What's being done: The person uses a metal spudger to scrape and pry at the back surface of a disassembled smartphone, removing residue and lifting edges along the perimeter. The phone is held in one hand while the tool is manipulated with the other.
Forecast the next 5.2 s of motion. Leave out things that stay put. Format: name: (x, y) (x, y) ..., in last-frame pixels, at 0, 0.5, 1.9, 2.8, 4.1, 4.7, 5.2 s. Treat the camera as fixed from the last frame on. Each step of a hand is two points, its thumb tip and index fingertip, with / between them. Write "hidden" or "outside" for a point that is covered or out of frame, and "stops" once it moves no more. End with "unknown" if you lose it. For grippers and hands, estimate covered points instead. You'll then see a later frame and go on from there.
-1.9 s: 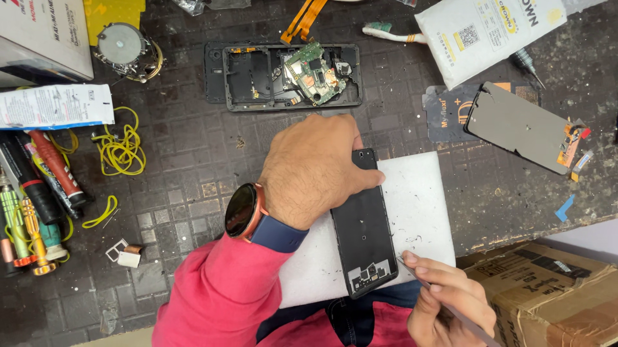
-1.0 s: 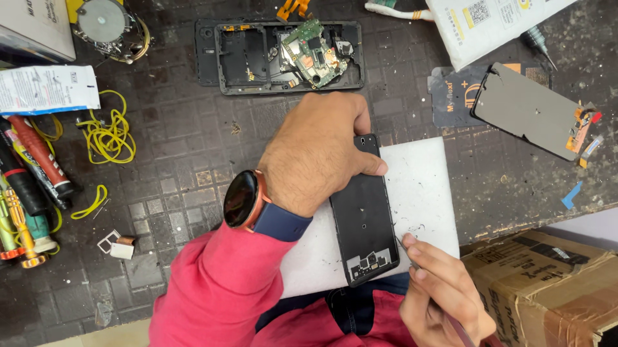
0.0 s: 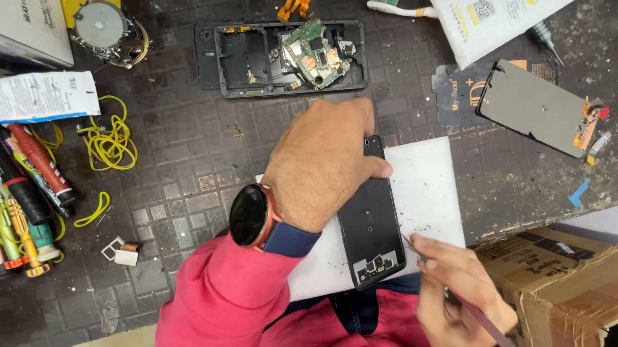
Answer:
metal tweezers (spudger tool): (463, 299) (464, 286) (413, 206) (409, 189) (441, 184) (431, 189) (416, 187)
left hand: (388, 174)/(365, 134) (387, 173)/(360, 137) (386, 168)/(364, 134) (376, 162)/(365, 139) (397, 174)/(373, 137) (398, 174)/(374, 139) (406, 172)/(375, 140)
right hand: (425, 254)/(439, 259) (421, 238)/(437, 243) (402, 213)/(409, 200) (395, 205)/(411, 213) (429, 206)/(434, 208) (406, 212)/(414, 207) (401, 210)/(417, 199)

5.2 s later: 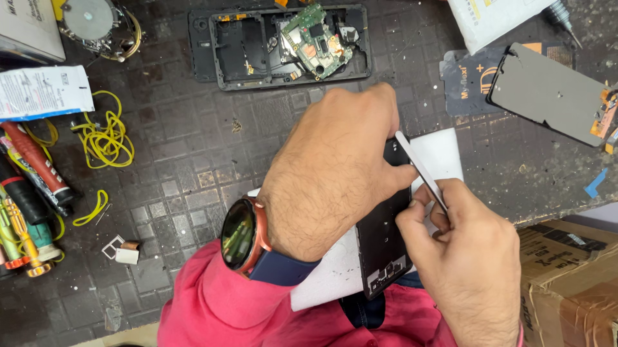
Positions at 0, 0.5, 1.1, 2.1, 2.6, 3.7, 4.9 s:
black phone display panel: (384, 219) (387, 218) (392, 213) (414, 210) (406, 205) (402, 208) (400, 207)
metal tweezers (spudger tool): (427, 179) (450, 171) (491, 245) (508, 201) (554, 247) (450, 189) (485, 191)
left hand: (418, 165)/(384, 130) (410, 168)/(384, 128) (432, 158)/(398, 124) (452, 164)/(418, 136) (443, 157)/(407, 126) (433, 157)/(396, 122) (421, 129)/(402, 136)
right hand: (411, 204)/(428, 192) (431, 197)/(442, 200) (465, 228)/(476, 224) (464, 199)/(465, 215) (556, 254)/(512, 248) (434, 196)/(453, 189) (475, 205)/(458, 204)

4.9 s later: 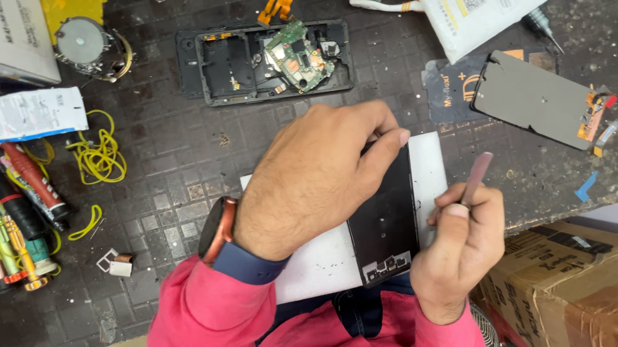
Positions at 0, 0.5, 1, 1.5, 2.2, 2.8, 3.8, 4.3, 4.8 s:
black phone display panel: (382, 211) (364, 225) (357, 243) (351, 244) (351, 242) (354, 245) stops
metal tweezers (spudger tool): (469, 193) (536, 184) (530, 197) (483, 185) (483, 188) (477, 181) (470, 163) (473, 177) (458, 163)
left hand: (398, 136)/(383, 143) (384, 167)/(382, 149) (380, 188)/(385, 166) (375, 194)/(380, 179) (371, 193)/(378, 173) (376, 189)/(383, 170) (373, 194)/(383, 174) (372, 194)/(380, 178) (376, 190)/(380, 176)
right hand: (460, 207)/(445, 206) (492, 199)/(485, 189) (479, 189)/(487, 176) (436, 182)/(435, 181) (434, 179)/(433, 183) (429, 179)/(428, 184) (426, 175)/(424, 177) (428, 178)/(427, 180) (420, 177)/(419, 182)

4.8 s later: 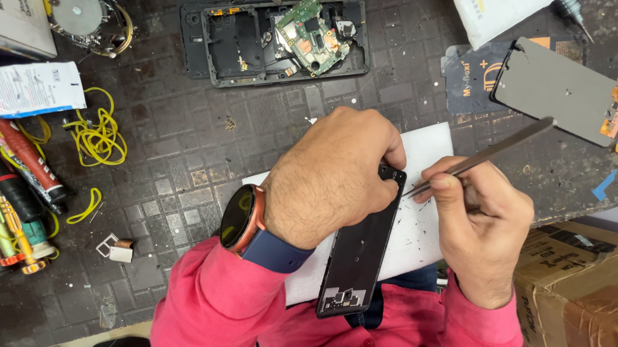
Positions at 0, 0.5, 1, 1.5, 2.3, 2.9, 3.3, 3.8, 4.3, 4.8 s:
metal tweezers (spudger tool): (479, 158) (497, 177) (454, 194) (464, 195) (481, 199) (477, 199) (476, 208) (482, 201) (472, 209) (466, 211)
right hand: (437, 171)/(434, 176) (442, 176)/(439, 180) (411, 198)/(416, 201) (418, 196)/(422, 200) (426, 197)/(428, 201) (420, 199)/(424, 201) (415, 211)/(422, 211) (420, 207)/(424, 207) (413, 217)/(418, 213) (408, 218)/(414, 217)

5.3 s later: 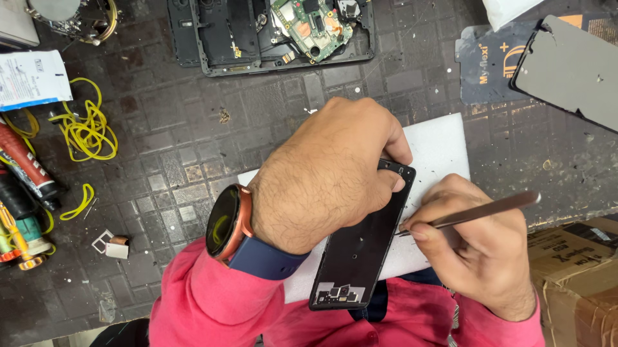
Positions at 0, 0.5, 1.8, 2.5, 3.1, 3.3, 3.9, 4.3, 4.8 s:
black phone display panel: (360, 237) (375, 254) (372, 245) (375, 252) (373, 253) (371, 249) (384, 245) (387, 243) (387, 239)
metal tweezers (spudger tool): (469, 214) hidden (435, 194) (430, 198) (415, 183) (414, 186) (452, 213) (485, 230) (497, 256)
white foam pad: (360, 210) (385, 207) (372, 172) stops
left hand: (395, 182)/(400, 161) (415, 201)/(413, 164) (380, 161)/(365, 164) (395, 183)/(387, 153) (400, 179)/(384, 147) (390, 178)/(382, 148) (400, 178)/(418, 133) (388, 182)/(417, 138) (379, 179)/(404, 137)
right hand: (411, 223)/(416, 223) (537, 220)/(516, 223) (399, 212)/(409, 206) (397, 205)/(410, 204) (397, 205)/(420, 208) (398, 204)/(418, 201) (430, 210)/(440, 210) (452, 235)/(443, 232) (459, 254)/(453, 261)

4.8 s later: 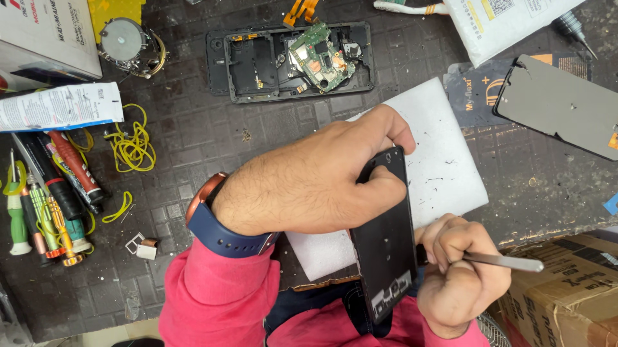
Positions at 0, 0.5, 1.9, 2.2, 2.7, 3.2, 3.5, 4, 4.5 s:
black phone display panel: (383, 234) (378, 224) (376, 245) (378, 239) (381, 234) (379, 239) (379, 239) (376, 227) (368, 223)
metal tweezers (spudger tool): (488, 259) (514, 275) (420, 213) (427, 209) (445, 208) (426, 200) (419, 202) (445, 207) (525, 170)
left hand: (375, 181)/(396, 150) (377, 169)/(393, 135) (397, 195)/(398, 162) (389, 186)/(393, 156) (391, 179)/(398, 154) (396, 183)/(395, 155) (397, 177)/(389, 156) (390, 164)/(393, 140) (387, 160)/(389, 137)
right hand: (453, 259)/(448, 265) (468, 272)/(463, 286) (399, 228)/(419, 227) (408, 227)/(420, 224) (418, 221)/(418, 212) (410, 220)/(417, 214) (405, 221)/(417, 218) (431, 214)/(428, 218) (502, 192)/(488, 198)

